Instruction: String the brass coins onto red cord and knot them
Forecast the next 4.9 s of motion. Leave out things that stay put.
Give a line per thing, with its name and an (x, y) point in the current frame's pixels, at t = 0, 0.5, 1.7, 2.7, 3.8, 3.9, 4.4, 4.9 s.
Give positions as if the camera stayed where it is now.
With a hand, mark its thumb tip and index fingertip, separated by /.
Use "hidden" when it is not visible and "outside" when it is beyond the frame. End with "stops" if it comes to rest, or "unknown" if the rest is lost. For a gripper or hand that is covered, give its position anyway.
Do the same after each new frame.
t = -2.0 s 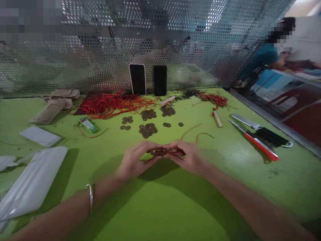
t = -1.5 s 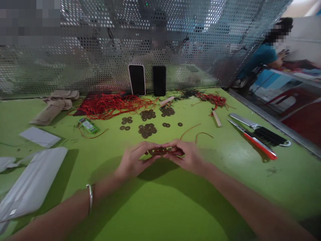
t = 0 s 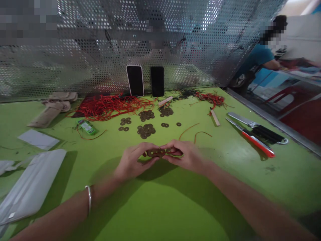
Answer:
brass coins strung on red cord: (156, 153) (152, 157) (150, 155) (155, 159) (156, 161) (156, 160) (154, 159) (154, 158)
brass coin: hidden hidden (169, 151) hidden (172, 148) (173, 148) (178, 128) (180, 126)
left hand: (157, 159)/(158, 149) (162, 158)/(162, 161) (159, 154)/(156, 158) (164, 163)/(166, 164) (163, 163)/(165, 163) (163, 162)/(164, 162) (159, 162)/(162, 161) (158, 161)/(162, 160)
right hand: (164, 159)/(162, 153) (162, 163)/(158, 155) (211, 113)/(213, 110) (168, 155)/(163, 155) (170, 154)/(170, 151) (170, 153)/(170, 152) (180, 130)/(180, 125) (182, 129)/(182, 124)

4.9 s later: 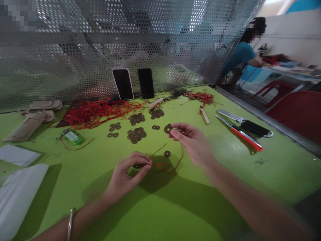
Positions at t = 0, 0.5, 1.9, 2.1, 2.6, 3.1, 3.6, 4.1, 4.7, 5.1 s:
brass coin: (168, 129) (169, 131) (167, 134) (166, 136) (165, 136) (166, 135) (164, 138) (158, 149) (161, 150) (154, 161)
left hand: (148, 167)/(152, 166) (147, 167)/(151, 165) (147, 167)/(151, 164) (146, 167)/(151, 164) (146, 167)/(150, 165) (146, 167)/(150, 165) (145, 167)/(149, 164) (148, 165)/(150, 163) (146, 161)/(149, 158) (149, 163)/(152, 162)
right hand: (170, 132)/(170, 127) (169, 135)/(169, 128) (169, 137)/(162, 130) (168, 140)/(163, 130) (168, 139)/(167, 133) (168, 139)/(164, 132) (166, 142)/(161, 135) (162, 152)/(154, 148) (164, 150)/(159, 150) (158, 162)/(153, 159)

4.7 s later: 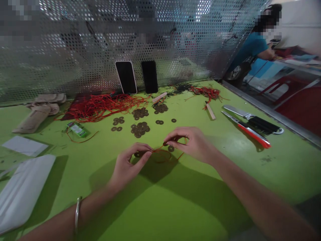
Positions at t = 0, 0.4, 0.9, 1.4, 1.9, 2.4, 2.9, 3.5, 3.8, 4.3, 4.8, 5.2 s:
brass coins strung on red cord: (143, 153) (147, 156) (148, 157) (148, 158) (147, 159) (147, 158) (146, 155) (145, 152) (143, 150) (139, 144) (149, 149) (141, 146)
brass coin: (165, 143) (158, 154) (157, 155) (158, 155) (158, 157) (158, 156) (155, 151) (153, 149) (151, 146) (145, 142) (156, 160) (148, 150)
left hand: (150, 155)/(152, 151) (153, 156)/(155, 155) (155, 159)/(157, 158) (155, 159)/(157, 158) (154, 159)/(155, 159) (154, 159)/(154, 160) (154, 157)/(154, 157) (151, 153)/(153, 151) (148, 150)/(150, 149) (143, 145)/(144, 144) (154, 166)/(153, 162) (149, 157)/(148, 151)
right hand: (168, 144)/(163, 143) (162, 155)/(157, 153) (160, 157)/(157, 155) (159, 159)/(156, 156) (170, 135)/(169, 132) (214, 100)/(215, 100) (160, 154)/(157, 153) (155, 151)/(156, 154) (159, 149)/(155, 137) (164, 160)/(152, 155) (183, 118)/(178, 117) (201, 110)/(196, 108)

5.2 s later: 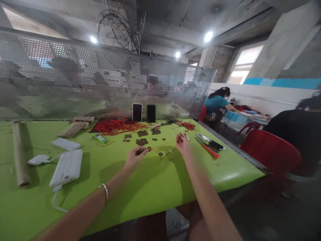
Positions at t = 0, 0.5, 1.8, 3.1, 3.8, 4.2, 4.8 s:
brass coins strung on red cord: (144, 151) (139, 146) (147, 150) (148, 152) (148, 155) (149, 156) (153, 159)
left hand: (150, 150)/(149, 151) (145, 144)/(144, 146) (150, 149)/(150, 150) (153, 152)/(152, 155) (152, 152)/(150, 156) (153, 153)/(150, 157) (156, 160)/(156, 163)
right hand: (181, 134)/(179, 133) (175, 135)/(174, 135) (154, 149)/(153, 151) (163, 140)/(162, 140) (195, 124)/(195, 126) (190, 129)/(191, 130) (145, 136)/(144, 134)

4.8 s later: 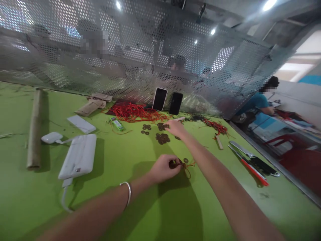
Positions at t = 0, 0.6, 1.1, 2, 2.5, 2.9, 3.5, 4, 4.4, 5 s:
brass coins strung on red cord: (177, 164) (178, 164) (177, 165) (179, 168) (179, 168) (180, 171) (194, 203) (197, 216) (196, 216) (198, 226)
small group of brass coins: (146, 129) (146, 129) (146, 129) (146, 129) (145, 131) (145, 131) (142, 138) (142, 153) (143, 153) (156, 164)
left hand: (181, 166)/(180, 170) (182, 168)/(183, 170) (182, 169)/(181, 172) (184, 172)/(183, 174) (184, 172)/(183, 174) (185, 177)/(184, 177) (197, 212)/(197, 210) (200, 227)/(199, 224) (200, 229)/(201, 225) (203, 235)/(201, 234)
right hand: (165, 128)/(163, 125) (161, 127)/(161, 125) (143, 136)/(143, 132) (148, 134)/(147, 134) (148, 133)/(145, 132) (147, 142)/(140, 136) (136, 139)/(139, 129) (137, 156)/(136, 144) (130, 140)/(135, 129) (149, 186)/(144, 159)

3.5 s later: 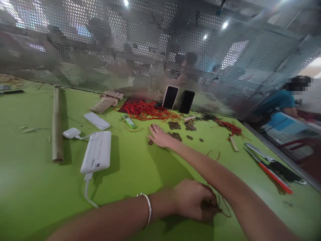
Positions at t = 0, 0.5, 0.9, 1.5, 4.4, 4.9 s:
brass coins strung on red cord: (211, 204) (215, 218) (214, 219) (217, 229) hidden hidden
small group of brass coins: (152, 136) (154, 151) (155, 151) (168, 162) stops
brass coin: hidden hidden hidden hidden (177, 130) (174, 122)
left hand: (215, 215)/(214, 212) (219, 230)/(218, 226) (219, 232)/(219, 228) (223, 238)/(221, 238) unknown
right hand: (148, 136)/(150, 126) (151, 154)/(149, 141) (143, 137)/(146, 127) (165, 184)/(157, 157) (177, 132)/(178, 130) (175, 122)/(176, 121)

